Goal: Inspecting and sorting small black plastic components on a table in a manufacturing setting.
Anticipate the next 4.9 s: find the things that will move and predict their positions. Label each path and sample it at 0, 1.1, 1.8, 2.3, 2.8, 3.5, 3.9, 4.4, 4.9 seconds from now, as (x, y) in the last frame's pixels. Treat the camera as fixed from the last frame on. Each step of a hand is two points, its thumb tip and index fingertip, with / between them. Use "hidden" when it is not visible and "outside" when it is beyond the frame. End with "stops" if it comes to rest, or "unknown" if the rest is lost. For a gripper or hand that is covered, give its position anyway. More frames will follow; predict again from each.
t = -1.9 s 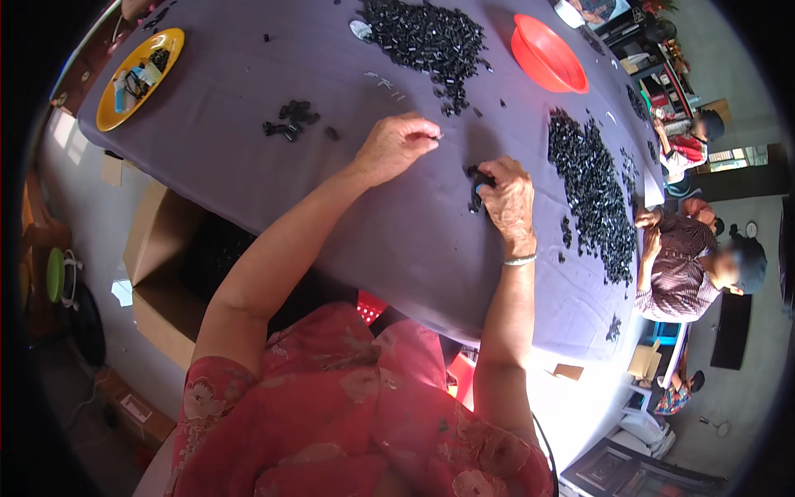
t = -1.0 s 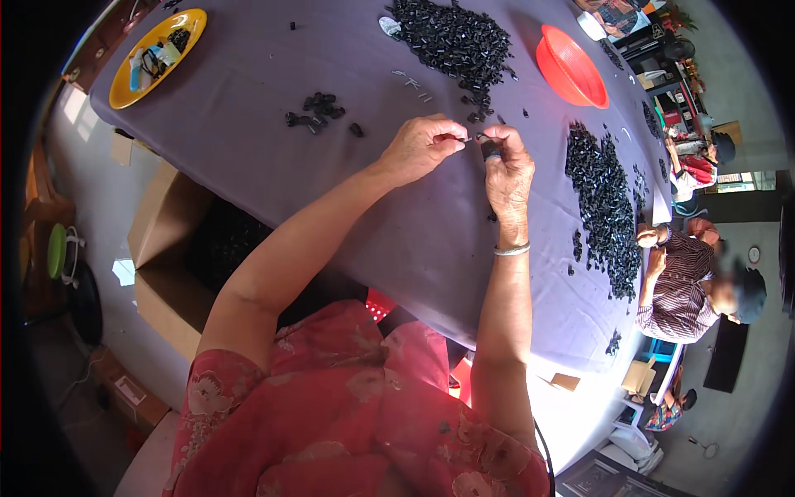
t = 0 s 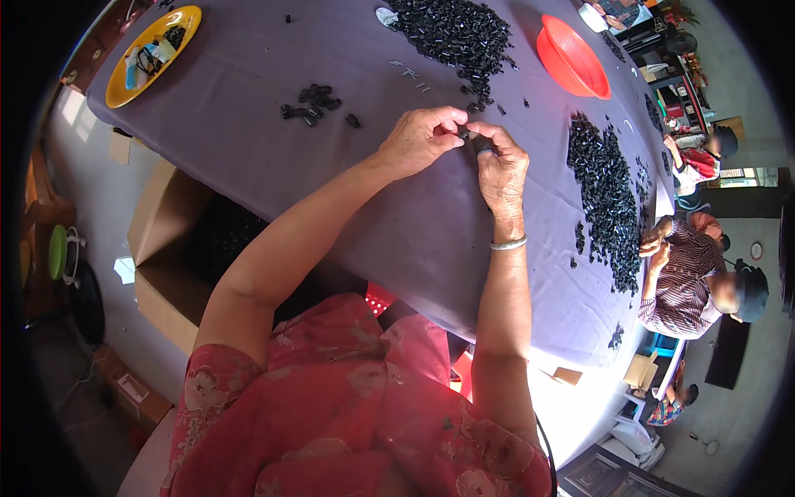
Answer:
small black plastic component: (463, 133) (450, 147) hidden hidden hidden hidden hidden hidden hidden
left hand: (458, 141)/(463, 120) (450, 153)/(465, 128) (456, 157)/(468, 125) (460, 157)/(466, 128) (458, 159)/(466, 129) (458, 157)/(454, 102) (464, 162)/(459, 106) (463, 158)/(462, 107) (464, 154)/(466, 121)
right hand: (480, 142)/(473, 126) (469, 159)/(458, 140) (461, 156)/(462, 152) (460, 157)/(461, 153) (469, 157)/(471, 153) (465, 118)/(467, 101) (469, 122)/(465, 106) (463, 117)/(464, 108) (478, 118)/(472, 109)

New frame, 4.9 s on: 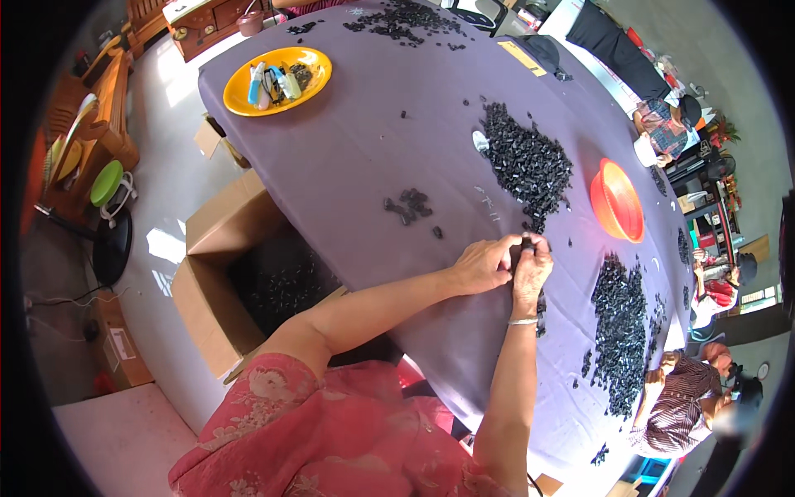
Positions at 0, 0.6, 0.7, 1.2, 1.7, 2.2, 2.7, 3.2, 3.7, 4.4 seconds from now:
small bunch of black plastic components: (410, 206) (410, 206) (410, 206) (410, 206) (387, 196) hidden hidden hidden hidden hidden
left hand: (510, 275)/(518, 247) (504, 261)/(514, 254) (504, 260)/(512, 254) (476, 240)/(475, 240) (438, 209)/(439, 197) (391, 193)/(394, 187) (282, 206)/(280, 202) (380, 212)/(383, 210) (478, 236)/(488, 229) (486, 236)/(489, 231)
right hand: (528, 246)/(526, 237) (509, 283)/(518, 262) (508, 281)/(514, 260) (500, 266)/(505, 259) (496, 264)/(501, 260) (496, 263)/(501, 259) (490, 264)/(495, 260) (482, 268)/(486, 264) (472, 275)/(477, 265) (539, 322)/(535, 314)

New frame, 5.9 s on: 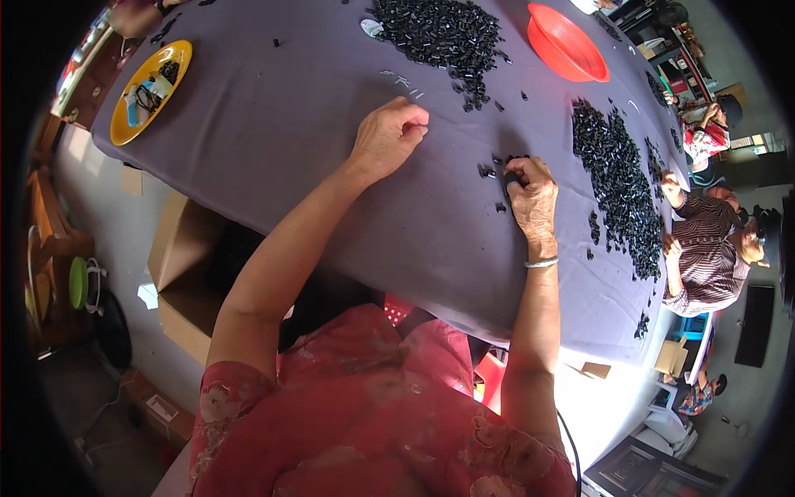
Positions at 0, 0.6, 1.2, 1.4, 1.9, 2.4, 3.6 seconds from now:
left hand: (422, 129)/(422, 122) (421, 129)/(423, 124) (437, 136)/(422, 89) (438, 140)/(423, 96) (435, 138)/(415, 85) (430, 140)/(414, 90) (403, 116)/(382, 63)

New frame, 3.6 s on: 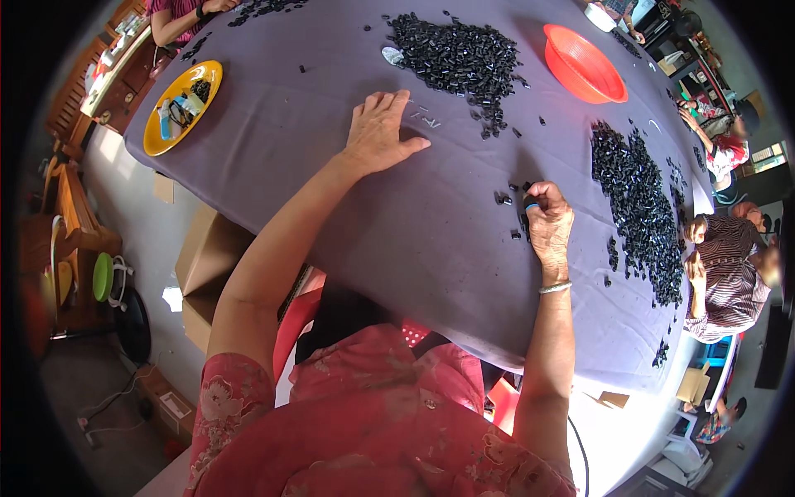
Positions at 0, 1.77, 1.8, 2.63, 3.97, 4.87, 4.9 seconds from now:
left hand: (424, 143)/(404, 91) (443, 146)/(438, 109) (443, 149)/(440, 114) (451, 174)/(458, 157) (489, 197)/(494, 179) (454, 165)/(457, 158) (461, 165)/(464, 159)
right hand: (531, 202)/(531, 194) (525, 200)/(524, 191) (525, 200)/(522, 190) (530, 193)/(532, 183) (501, 190)/(499, 183) (541, 184)/(527, 186) (561, 181)/(540, 187)

